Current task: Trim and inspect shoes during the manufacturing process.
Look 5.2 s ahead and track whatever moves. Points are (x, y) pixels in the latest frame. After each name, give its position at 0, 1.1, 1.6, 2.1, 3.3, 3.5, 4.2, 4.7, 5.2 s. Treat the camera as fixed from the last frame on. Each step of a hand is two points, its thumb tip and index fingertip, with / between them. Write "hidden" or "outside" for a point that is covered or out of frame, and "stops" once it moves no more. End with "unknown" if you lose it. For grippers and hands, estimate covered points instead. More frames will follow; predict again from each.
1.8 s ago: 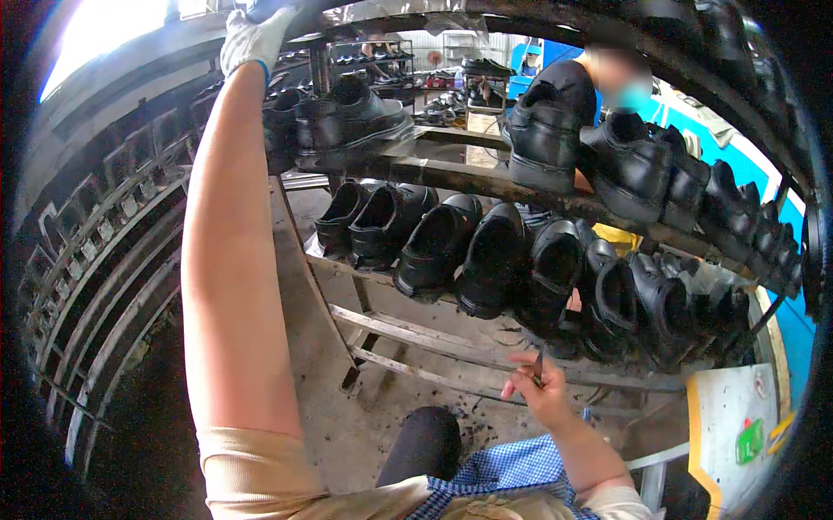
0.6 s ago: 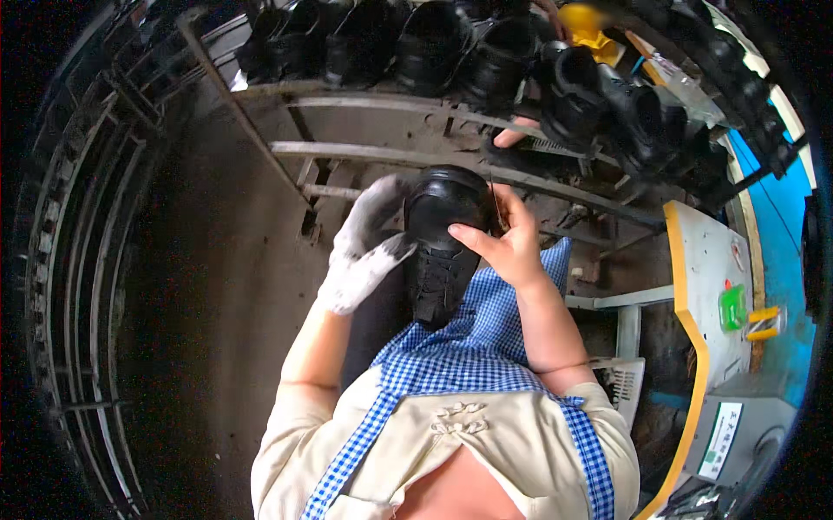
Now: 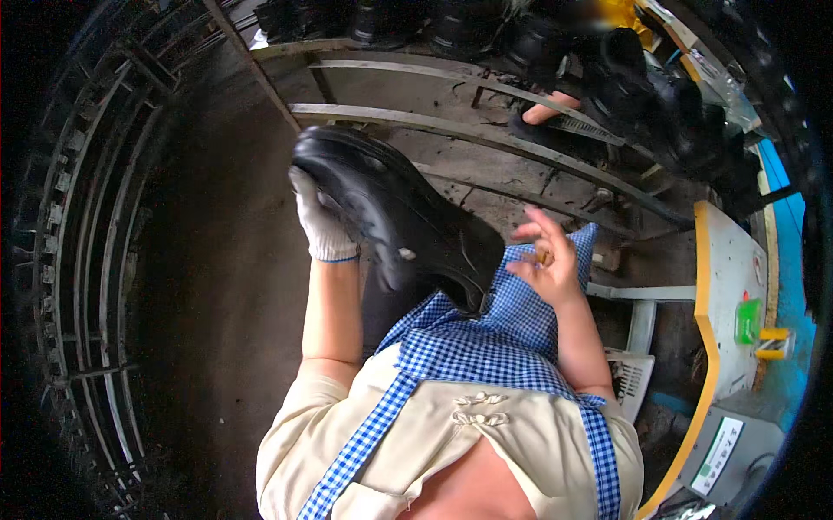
black leather shoe: (397, 214) (452, 200) (482, 210) (470, 231) outside hidden hidden hidden hidden
yellow-handled trimming knife: (539, 256) (542, 193) (554, 194) hidden (451, 204) (484, 212) (744, 221) (806, 231) hidden
left hand: (284, 175)/(332, 143) (355, 205)/(384, 203) (395, 215)/(393, 190) (464, 237)/(477, 213) (251, 150)/(201, 126) unknown
right hand: (505, 268)/(525, 213) (505, 231)/(516, 184) (503, 245)/(531, 179) (489, 271)/(517, 191) (424, 250)/(434, 153) (455, 248)/(465, 183) (645, 220)/(640, 203) (800, 194)/(803, 209) (789, 162)/(803, 196)

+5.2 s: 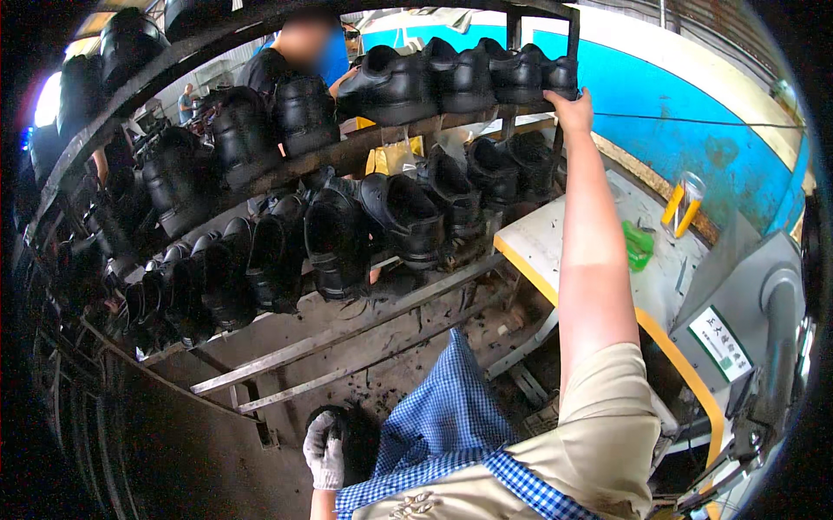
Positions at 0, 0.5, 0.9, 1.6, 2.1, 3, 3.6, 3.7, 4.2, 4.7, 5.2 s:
black leather shoe: (560, 75) (567, 243) (366, 415) (353, 414) (334, 406) (331, 405) (311, 443) (317, 450) (335, 461) (344, 461) (310, 430)
yellow-handled trimming knife: (636, 155) (699, 249) (557, 357) (387, 423) (392, 411) hidden hidden (404, 389) (366, 449) (378, 442) (424, 413)
left hand: (336, 432)/(328, 419) (350, 429)/(343, 414) (363, 419)/(368, 401) (379, 433)/(372, 418) (374, 422)/(366, 407) (376, 463)/(372, 441) (308, 429)/(283, 398) (319, 437)/(299, 400) (351, 449)/(338, 411) (361, 449)/(353, 412) (251, 415)/(258, 397)
right hand: (544, 93)/(583, 92) (619, 284)/(699, 250) (398, 426)/(388, 365) (394, 402)/(384, 399) (378, 414)/(375, 409) (401, 412)/(386, 386) (412, 391)/(405, 392) (395, 394)/(386, 389) (375, 425)/(365, 424) (388, 425)/(381, 415) (410, 428)/(399, 402)

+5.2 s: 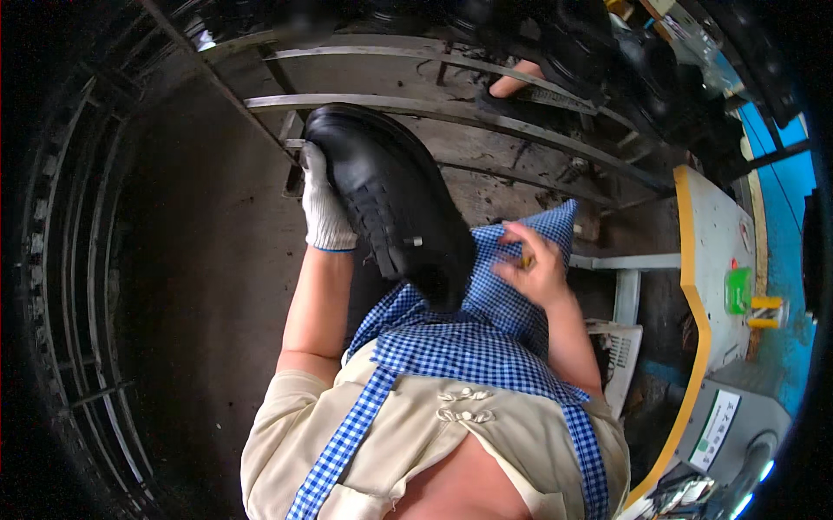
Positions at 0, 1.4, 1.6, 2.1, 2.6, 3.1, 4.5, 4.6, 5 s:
black leather shoe: (391, 201) (463, 172) (445, 184) (420, 199) (413, 211) (419, 208) (442, 218) (449, 214) (484, 221)
yellow-handled trimming knife: (523, 260) (548, 233) (529, 232) (474, 230) (461, 244) (475, 246) (537, 168) (555, 188) (616, 225)
left hand: (328, 147)/(346, 129) (453, 201)/(448, 187) (417, 175)/(419, 165) (430, 253)/(443, 222) (449, 265)/(458, 244) (453, 268)/(454, 248) (456, 248)/(456, 230) (445, 241)/(448, 224) (430, 214)/(445, 199)
right hand: (494, 264)/(508, 230) (499, 249)/(537, 180) (496, 259)/(522, 203) (495, 229)/(492, 209) (488, 232)/(486, 219) (491, 233)/(498, 225) (527, 173)/(533, 169) (539, 181)/(540, 174) (582, 234)/(567, 217)

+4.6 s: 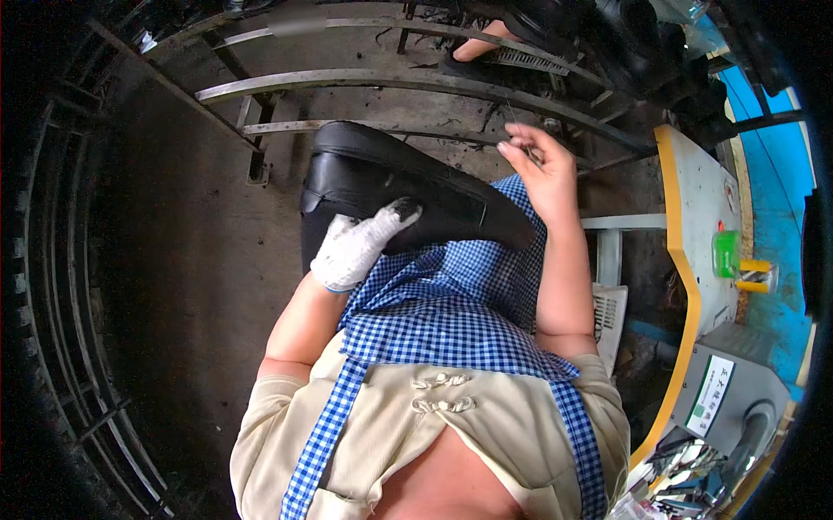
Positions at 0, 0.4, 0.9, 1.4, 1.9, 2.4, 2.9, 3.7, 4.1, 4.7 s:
black leather shoe: (410, 188) (448, 193) (475, 185) (490, 88) (800, 173) hidden hidden hidden hidden hidden
black leather shoe: hidden hidden hidden hidden hidden hidden hidden (543, 177) (427, 194) (407, 166)
yellow-handled trimming knife: (527, 152) (596, 189) hidden hidden hidden (786, 136) (771, 91) (597, 168) (491, 179) (443, 206)
left hand: (409, 218)/(412, 199) (391, 190)/(408, 172) (409, 224)/(422, 203) (395, 143)/(469, 134) (391, 205)/(411, 193) (375, 192)/(391, 183) (384, 196)/(398, 188) (428, 195)/(427, 142) (413, 187)/(423, 171) (428, 219)/(432, 190)
right hand: (508, 145)/(509, 138) (559, 200)/(541, 182) (508, 193)/(537, 156) (471, 214)/(505, 184) (766, 179)/(779, 205) (774, 108)/(774, 129) (750, 64)/(768, 91) (542, 210)/(572, 136) (457, 236)/(484, 155) (476, 204)/(467, 184)

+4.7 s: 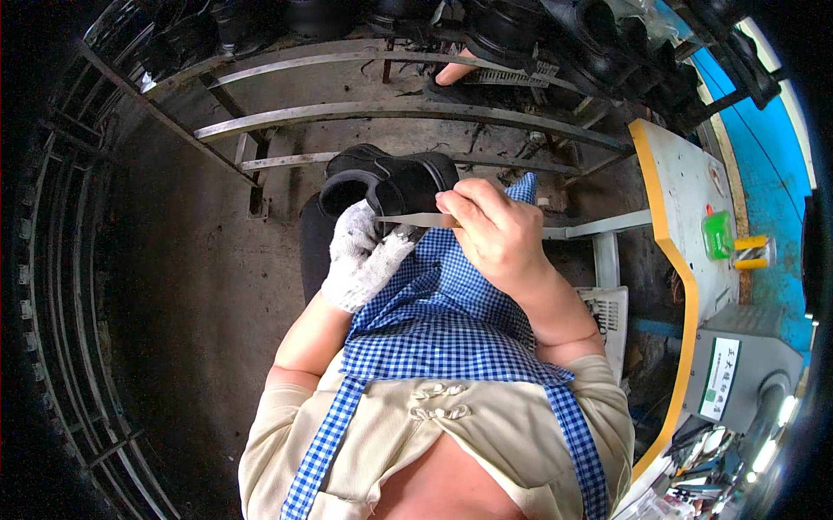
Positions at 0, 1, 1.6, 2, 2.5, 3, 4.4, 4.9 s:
black leather shoe: (388, 186) (373, 170) (376, 197) (357, 230) (385, 256) (391, 257) (355, 217) (396, 189)
yellow-handled trimming knife: (427, 221) hidden hidden (455, 189) (449, 208) (439, 237) (477, 241) hidden
left hand: (414, 233)/(416, 207) (423, 247)/(439, 223) (289, 176)/(274, 148) (357, 203)/(338, 149) (398, 236)/(381, 174) (411, 237)/(400, 177) (320, 183)/(312, 140) (291, 159)/(289, 139)
right hand: (458, 216)/(446, 198) (459, 211)/(448, 173) (484, 244)/(442, 218) (461, 201)/(451, 188) (458, 215)/(428, 203) (464, 226)/(443, 208) (466, 248)/(472, 226) (500, 226)/(483, 196)

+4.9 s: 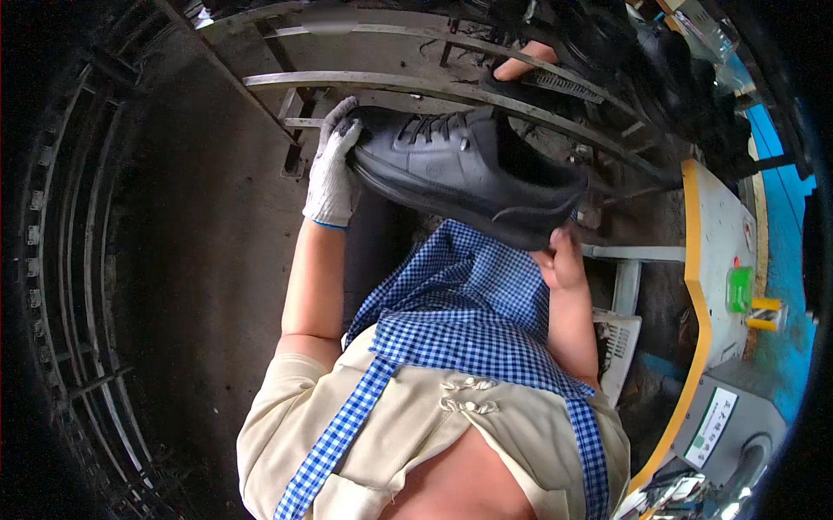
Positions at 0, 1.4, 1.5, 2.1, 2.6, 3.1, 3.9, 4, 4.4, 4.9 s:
black leather shoe: hidden hidden hidden hidden (521, 186) (484, 189) (479, 163) (474, 165) (458, 141) (452, 159)
yellow-handled trimming knife: hidden hidden (790, 155) (719, 153) (579, 168) (570, 180) (551, 204) (546, 213) (567, 202) (516, 162)
left hand: (351, 122)/(350, 102) (394, 200)/(402, 187) (398, 197)/(404, 185) (405, 207)/(411, 194) (465, 182)/(467, 150) (467, 210)/(482, 176) (473, 217)/(490, 190) (477, 213)/(489, 188) (454, 178)/(448, 142) (480, 266)/(497, 227)
right hand: (551, 234)/(537, 200) (788, 131)/(792, 149) unknown

